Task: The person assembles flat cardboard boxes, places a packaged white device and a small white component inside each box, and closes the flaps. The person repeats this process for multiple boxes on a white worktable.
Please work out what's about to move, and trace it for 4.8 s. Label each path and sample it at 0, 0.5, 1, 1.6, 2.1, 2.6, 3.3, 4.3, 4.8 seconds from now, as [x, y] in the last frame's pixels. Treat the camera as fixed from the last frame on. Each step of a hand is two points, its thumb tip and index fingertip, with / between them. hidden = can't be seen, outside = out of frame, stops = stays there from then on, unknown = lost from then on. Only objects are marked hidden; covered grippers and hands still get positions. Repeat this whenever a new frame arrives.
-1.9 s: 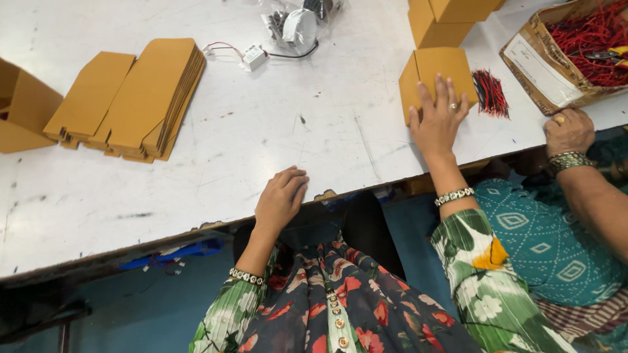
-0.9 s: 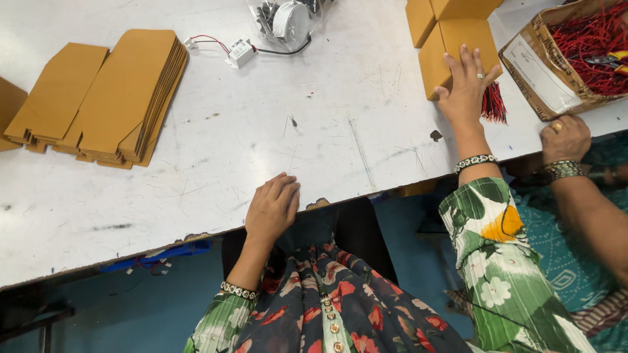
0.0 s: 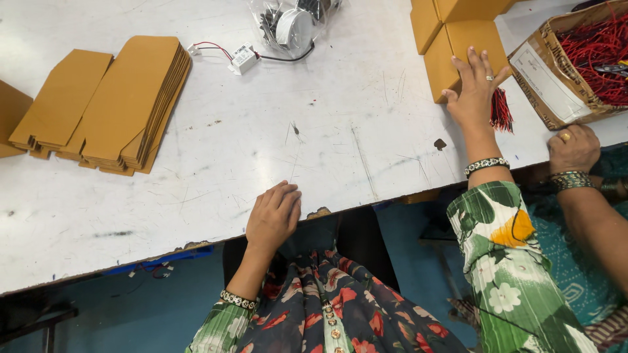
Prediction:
closed brown cardboard box: [464, 60] [464, 60] [453, 68] stops
stack of flat cardboard boxes: [105, 105] [105, 105] [105, 105] [105, 105] [105, 105] [100, 110] [94, 142] [72, 174] [49, 199]
left hand: [298, 199]/[297, 193] [296, 201]/[296, 194] [298, 201]/[296, 193] [240, 187]/[239, 178] [141, 150]/[96, 140] [155, 157]/[103, 142] [168, 179]/[119, 166] [169, 174]/[130, 169] [145, 167]/[114, 164]
right hand: [443, 93]/[452, 61] [442, 92]/[450, 60] [411, 86]/[432, 56] [312, 185]/[316, 170] [317, 180]/[320, 176] stops

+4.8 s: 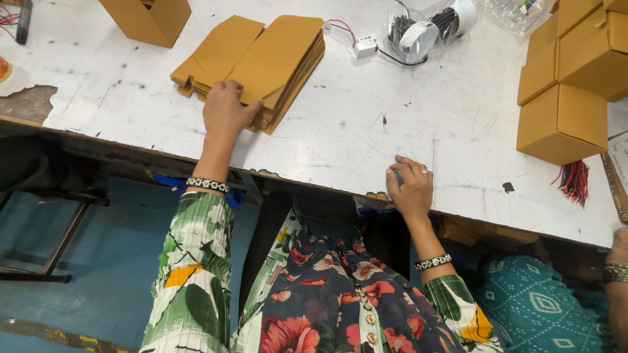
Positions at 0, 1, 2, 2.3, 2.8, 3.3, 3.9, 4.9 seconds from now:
folding brown cardboard box: [250, 61] [329, 88] [381, 164] [376, 166] [372, 166] [376, 166] [309, 148] [375, 164]
left hand: [258, 103]/[237, 90] [304, 130]/[292, 110] [333, 194]/[326, 155] [335, 184]/[329, 156] [332, 182]/[319, 149] [320, 187]/[308, 150] [259, 160]/[240, 142] [340, 191]/[339, 182]
right hand: [390, 172]/[392, 170] [388, 172]/[391, 170] [413, 172]/[402, 169] [408, 172]/[402, 167] [397, 171]/[399, 166] [398, 166]/[391, 170] [343, 148]/[345, 148] [342, 203]/[369, 132]

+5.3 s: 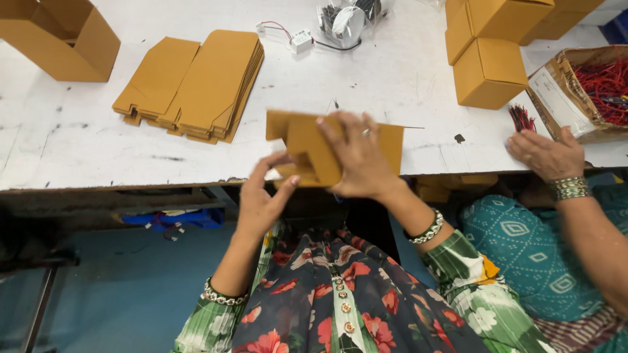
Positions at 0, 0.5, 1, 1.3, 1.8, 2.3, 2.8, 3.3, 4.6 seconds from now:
closed brown cardboard box: [489, 73] [489, 73] [489, 73] [489, 73] [489, 73] [489, 73] [489, 73] [502, 79] [438, 34]
folding brown cardboard box: [334, 149] [290, 132] [295, 144] [298, 149] [296, 154] [322, 148] [281, 139] [273, 122] [272, 127]
left hand: [295, 179]/[286, 155] [294, 204]/[283, 167] [312, 208]/[299, 155] [311, 199]/[304, 154] [305, 203]/[306, 161] [328, 190]/[332, 154] [295, 185]/[289, 153] [289, 169]/[281, 144] [286, 174]/[275, 160]
right hand: [318, 181]/[322, 118] [311, 182]/[354, 93] [312, 196]/[356, 112] [316, 196]/[359, 122] [322, 201]/[357, 121] [335, 199]/[377, 117] [468, 91]/[545, 69] [487, 102]/[526, 76] [421, 53]/[456, 25]

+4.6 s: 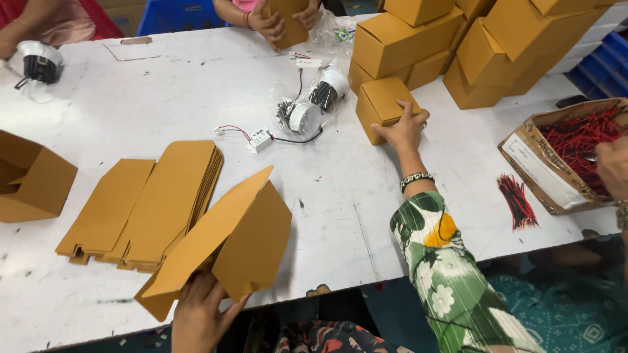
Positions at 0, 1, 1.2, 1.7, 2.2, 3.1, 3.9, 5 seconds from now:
closed brown cardboard box: [388, 109] [389, 147] stops
folding brown cardboard box: [226, 243] [221, 257] [220, 265] [248, 269] [278, 266] outside outside outside
left hand: [245, 292]/[231, 279] [244, 304]/[230, 278] [245, 308]/[232, 279] [265, 309]/[266, 278] [167, 345]/[158, 301] outside/[259, 325] [236, 303]/[239, 323] outside/[270, 344]
right hand: [374, 128]/[402, 100] [420, 58]/[399, 65] [302, 205]/[295, 169] [288, 273]/[291, 219] [326, 260]/[314, 216] [310, 331]/[296, 310] [297, 346]/[276, 325] outside/[271, 333]

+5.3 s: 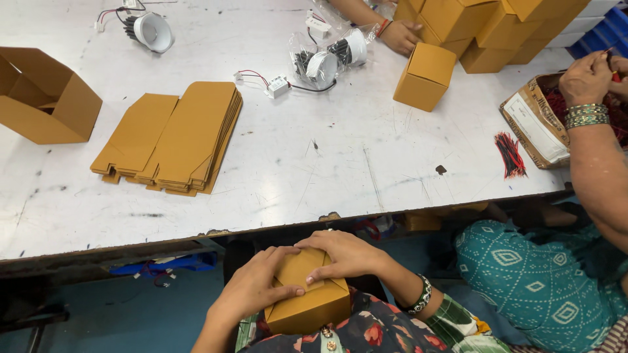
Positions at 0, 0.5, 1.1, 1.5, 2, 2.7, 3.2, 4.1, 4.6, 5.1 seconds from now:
folding brown cardboard box: [305, 291] [304, 289] [306, 289] [306, 290] [302, 284] [275, 223] [314, 181] [297, 164] [284, 150] [276, 146]
left hand: [304, 293]/[297, 249] [296, 289]/[293, 245] [296, 293]/[292, 248] [295, 273]/[292, 247] [293, 286]/[282, 238] [200, 220]/[233, 213] [232, 211]/[236, 199] [257, 217]/[250, 203] [241, 184]/[243, 166] [273, 202]/[238, 169]
right hand: [309, 283]/[297, 248] [309, 281]/[301, 244] [306, 285]/[302, 247] [306, 287]/[305, 248] [318, 276]/[305, 242] [344, 214]/[333, 203] [367, 163]/[369, 149] [347, 209]/[352, 190] [307, 189]/[315, 165] [327, 146]/[321, 151]

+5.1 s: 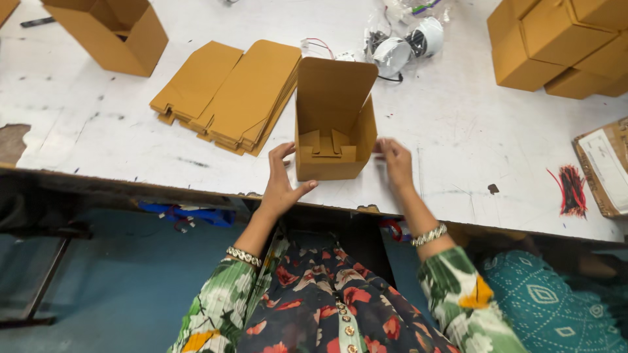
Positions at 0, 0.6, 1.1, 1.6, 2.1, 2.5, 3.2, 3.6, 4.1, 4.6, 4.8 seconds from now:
bagged white light with driver: [388, 52] [385, 43] [401, 97] [411, 132] stops
bagged white light with driver: [424, 38] [424, 38] [425, 62] [432, 90] [427, 88] [453, 6] [395, 59] [544, 5] [331, 106] [338, 135] [338, 131]
left hand: [317, 184]/[290, 143] [282, 156]/[277, 146] [289, 158]/[286, 150] [292, 158]/[288, 151] [292, 160]/[287, 153] [296, 161]/[291, 155] [290, 157]/[284, 149] [302, 164]/[278, 143] [296, 134]/[289, 124] [287, 133]/[291, 133] [289, 136]/[292, 137]
right hand: [382, 140]/[372, 143] [398, 76]/[387, 48] [395, 98]/[396, 91] [419, 120]/[378, 113] [381, 128]/[375, 99] [424, 28]/[446, 6] [390, 122]/[390, 76] [499, 17]/[512, 8] [328, 135]/[332, 86] [346, 160]/[349, 121] [350, 154]/[348, 109]

